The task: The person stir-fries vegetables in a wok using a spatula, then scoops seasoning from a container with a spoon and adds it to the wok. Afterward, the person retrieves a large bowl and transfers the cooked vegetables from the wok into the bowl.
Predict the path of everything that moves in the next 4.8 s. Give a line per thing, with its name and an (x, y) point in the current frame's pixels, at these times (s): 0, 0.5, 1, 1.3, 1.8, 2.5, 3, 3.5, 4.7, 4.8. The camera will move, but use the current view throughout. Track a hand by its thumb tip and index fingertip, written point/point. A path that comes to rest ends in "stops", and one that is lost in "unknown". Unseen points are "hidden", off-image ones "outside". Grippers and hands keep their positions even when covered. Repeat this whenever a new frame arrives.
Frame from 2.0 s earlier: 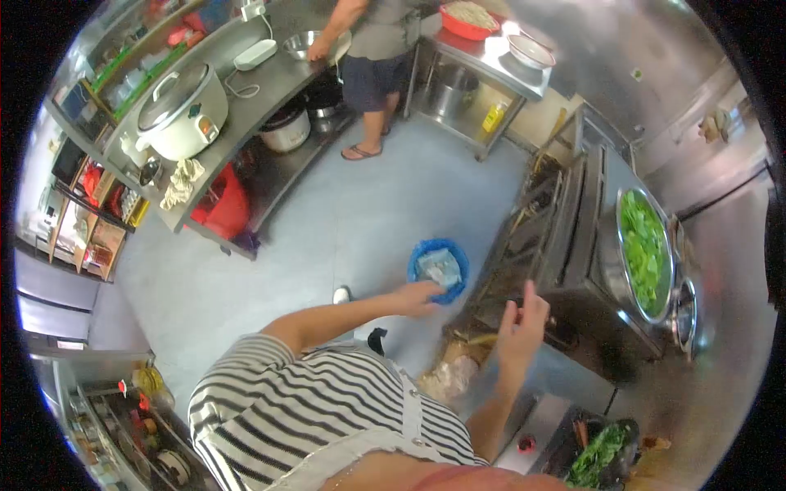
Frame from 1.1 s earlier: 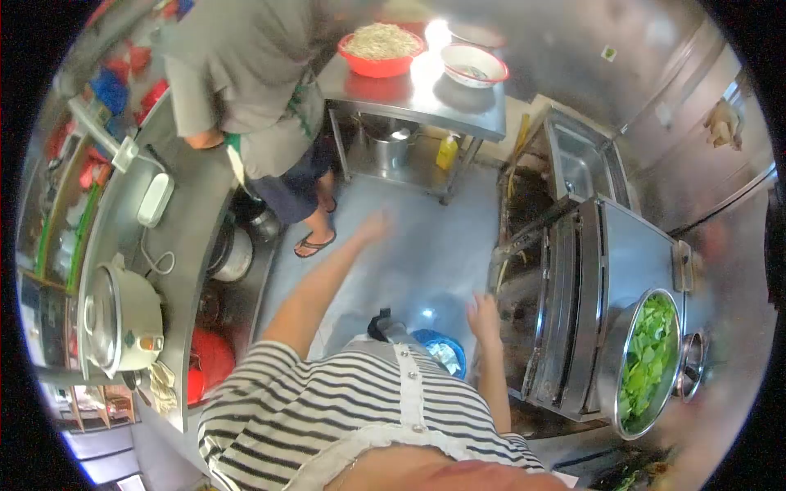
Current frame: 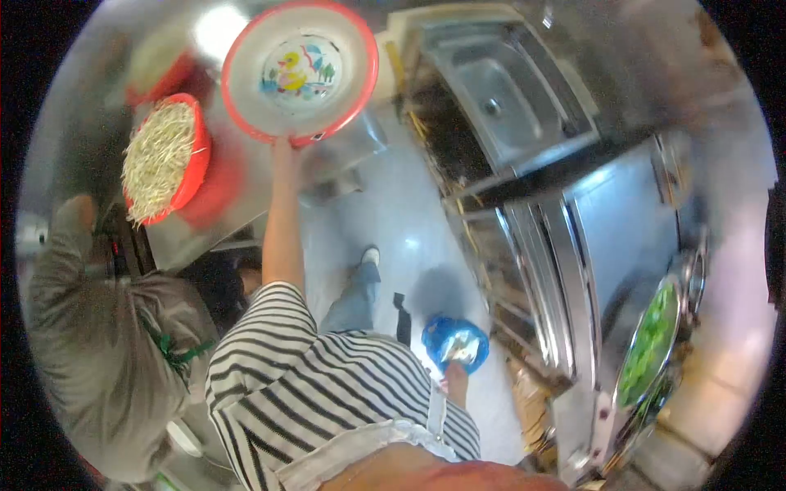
red-rimmed enamel basin: (300, 72) (488, 371) (544, 452) (568, 435) (574, 424) stops
black wok with wooden handle: (654, 380) (654, 380) (654, 380) (654, 380) (654, 380) (654, 380) (650, 388) (650, 392) (649, 401) (649, 401)
long metal spatula: hidden hidden hidden (645, 403) (645, 403) (645, 402) (661, 416) (648, 408) (650, 426) (651, 429)
left hand: (294, 134)/(295, 128) (440, 356)/(440, 356) (536, 440)/(535, 438) (559, 430)/(558, 427) (560, 427)/(559, 422) (613, 432)/(613, 423) (622, 435)/(620, 428) (628, 433)/(627, 427) (585, 453)/(583, 444) (582, 454)/(580, 445)
right hand: (448, 369)/(446, 366) (422, 440)/(423, 437) (438, 472)/(438, 468) (448, 480)/(446, 478) (538, 486)/(540, 484) (637, 435)/(641, 431) (664, 437)/(664, 437) (647, 427)/(650, 426) (646, 443)/(645, 445) (646, 446)/(644, 448)

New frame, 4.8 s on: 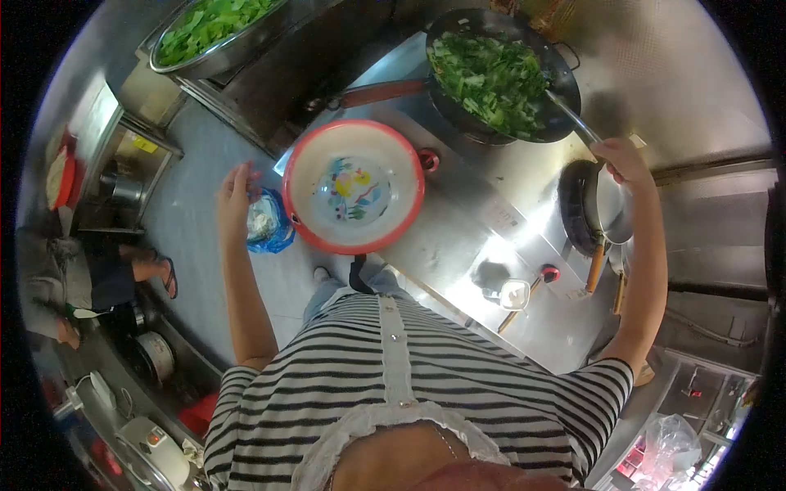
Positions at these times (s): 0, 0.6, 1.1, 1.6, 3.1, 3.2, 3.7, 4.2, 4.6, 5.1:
black wok with wooden handle: (504, 76) (504, 76) (504, 76) (504, 76) (503, 93) (503, 85) stops
long metal spatula: (572, 117) (445, 212) (390, 206) (400, 231) stops
left hand: (242, 167)/(252, 164) (197, 198)/(209, 197) (252, 152)/(258, 143) (398, 125)/(387, 118) (453, 256)/(458, 244) (399, 239)/(403, 231) (244, 332)/(244, 326) (258, 446)/(264, 445) (198, 450)/(204, 455) (190, 449)/(188, 446)
right hand: (594, 144)/(601, 157) (468, 243)/(481, 243) (415, 256)/(417, 237) (407, 91)/(389, 96) (562, 197)/(565, 188) (569, 197)/(574, 183) (495, 141)/(508, 123) (221, 324)/(209, 308) (241, 402)/(233, 393) (290, 395)/(286, 381)

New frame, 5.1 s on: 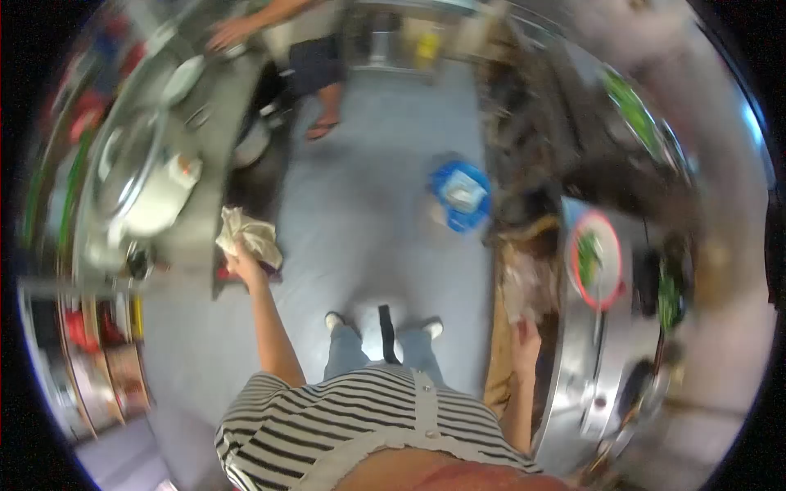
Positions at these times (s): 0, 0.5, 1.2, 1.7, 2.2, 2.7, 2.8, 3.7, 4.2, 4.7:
black wok with wooden handle: (671, 292) (671, 292) (668, 284) (662, 285) (642, 285) (607, 284) (601, 291) (622, 308) (628, 313) (622, 312)
off-white cloth: (248, 237) (610, 184) (687, 235) (683, 233) (655, 218) (600, 192) (592, 201) (571, 235) (571, 249) (566, 247)
stir-fried greens: (668, 298) (668, 298) (668, 298) (665, 288) (636, 290) (593, 291) (589, 283) (595, 272) (589, 260) (589, 260)
left hand: (239, 235)/(233, 229) (600, 166)/(595, 159) (697, 233)/(694, 231) (695, 235)/(691, 237) unknown
right hand: (516, 325)/(522, 314) (631, 383)/(630, 377) (656, 368)/(652, 369) (666, 366)/(666, 363) unknown

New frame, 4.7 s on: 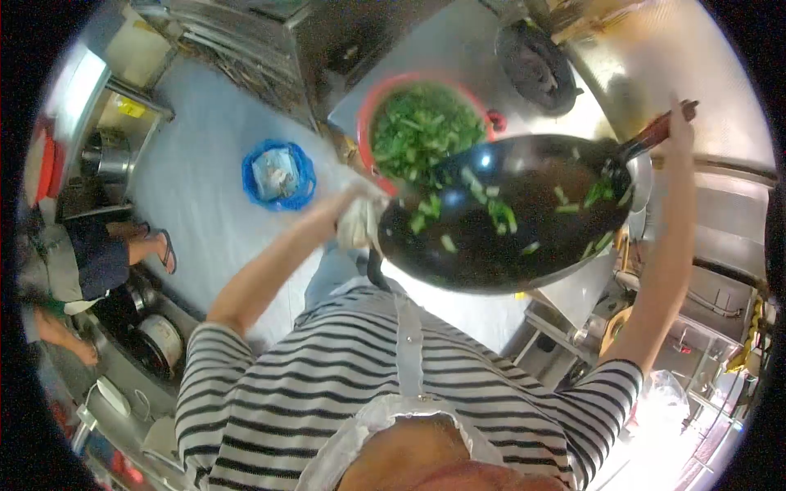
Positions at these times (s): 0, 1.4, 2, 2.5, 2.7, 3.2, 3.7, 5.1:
black wok with wooden handle: (506, 214) (546, 43) (559, 67) stops
long metal spatula: (471, 185) (471, 185) (471, 185) (449, 181) (468, 196) (472, 214) (475, 233) (432, 197)
off-white cloth: (359, 222) outside (439, 3) (407, 57) stops
left hand: (368, 184)/(376, 194) outside outside (407, 54)/(402, 51) (375, 64)/(370, 63) (490, 136)/(491, 133) (495, 165)/(491, 162) (367, 156)/(365, 152)
right hand: (678, 97)/(670, 110) (642, 110)/(639, 110) (638, 177)/(631, 172) (456, 226)/(467, 202) (484, 245)/(489, 223) (485, 264)/(492, 243) (484, 265)/(493, 245) (444, 241)/(448, 219)

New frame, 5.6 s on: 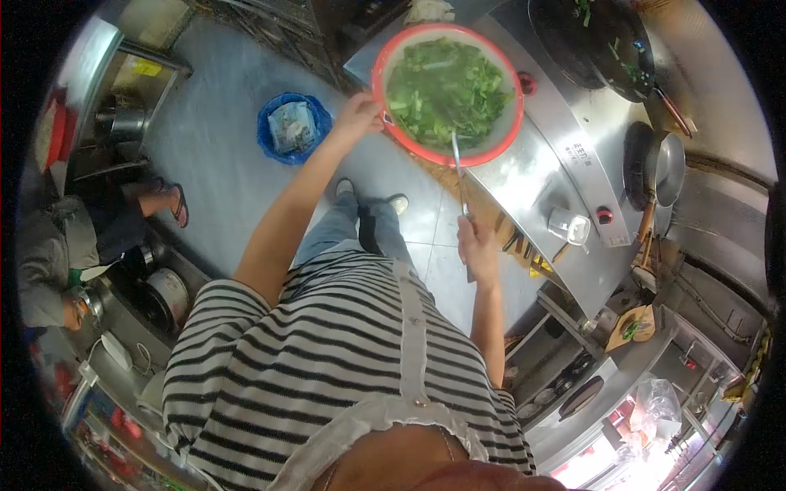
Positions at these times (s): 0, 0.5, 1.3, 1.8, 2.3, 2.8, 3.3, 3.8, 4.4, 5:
long metal spatula: (458, 166) (445, 157) (434, 161) (455, 163) (490, 157) (698, 131) (694, 86) (662, 62) (693, 83) (697, 93)
left hand: (380, 103)/(380, 101) (379, 103)/(378, 101) (379, 104)/(379, 102) (379, 103)/(378, 101) (374, 87)/(374, 85) (300, 116)/(299, 115) (304, 152)/(302, 153) (312, 112)/(309, 114) (321, 105)/(320, 107) (322, 98)/(322, 98)
right hand: (466, 219)/(463, 226) (447, 206)/(453, 188) (436, 209)/(444, 189) (442, 215)/(450, 196) (473, 216)/(478, 200) (715, 181)/(721, 172) (709, 99)/(713, 91) (685, 79)/(688, 74) (711, 95)/(715, 91) (707, 96)/(707, 83)

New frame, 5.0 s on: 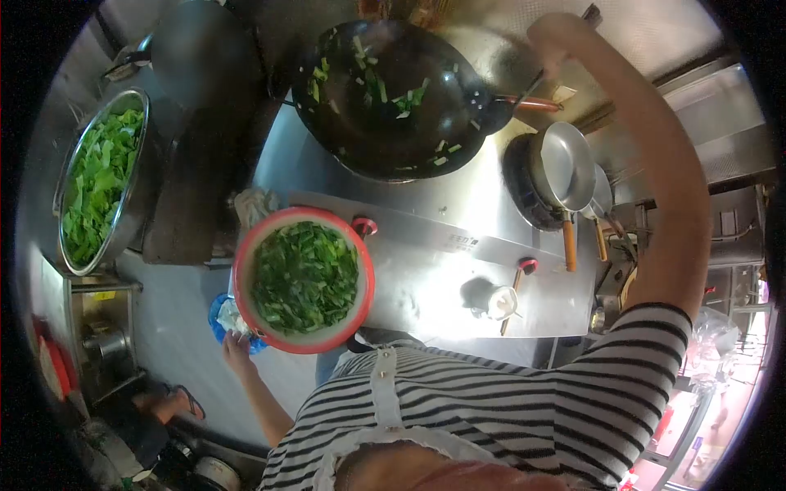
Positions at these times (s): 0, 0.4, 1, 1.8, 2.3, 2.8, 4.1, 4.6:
long metal spatula: (531, 86) (514, 85) (469, 78) (463, 92) (488, 83) (441, 138) (423, 58) (412, 30)
right hand: (545, 76)/(537, 56) (533, 74)/(531, 57) (502, 75)/(502, 61) (487, 93)/(498, 81) (505, 100)/(524, 92) (473, 121)/(485, 127) (462, 49)/(465, 48) (439, 31)/(434, 27)

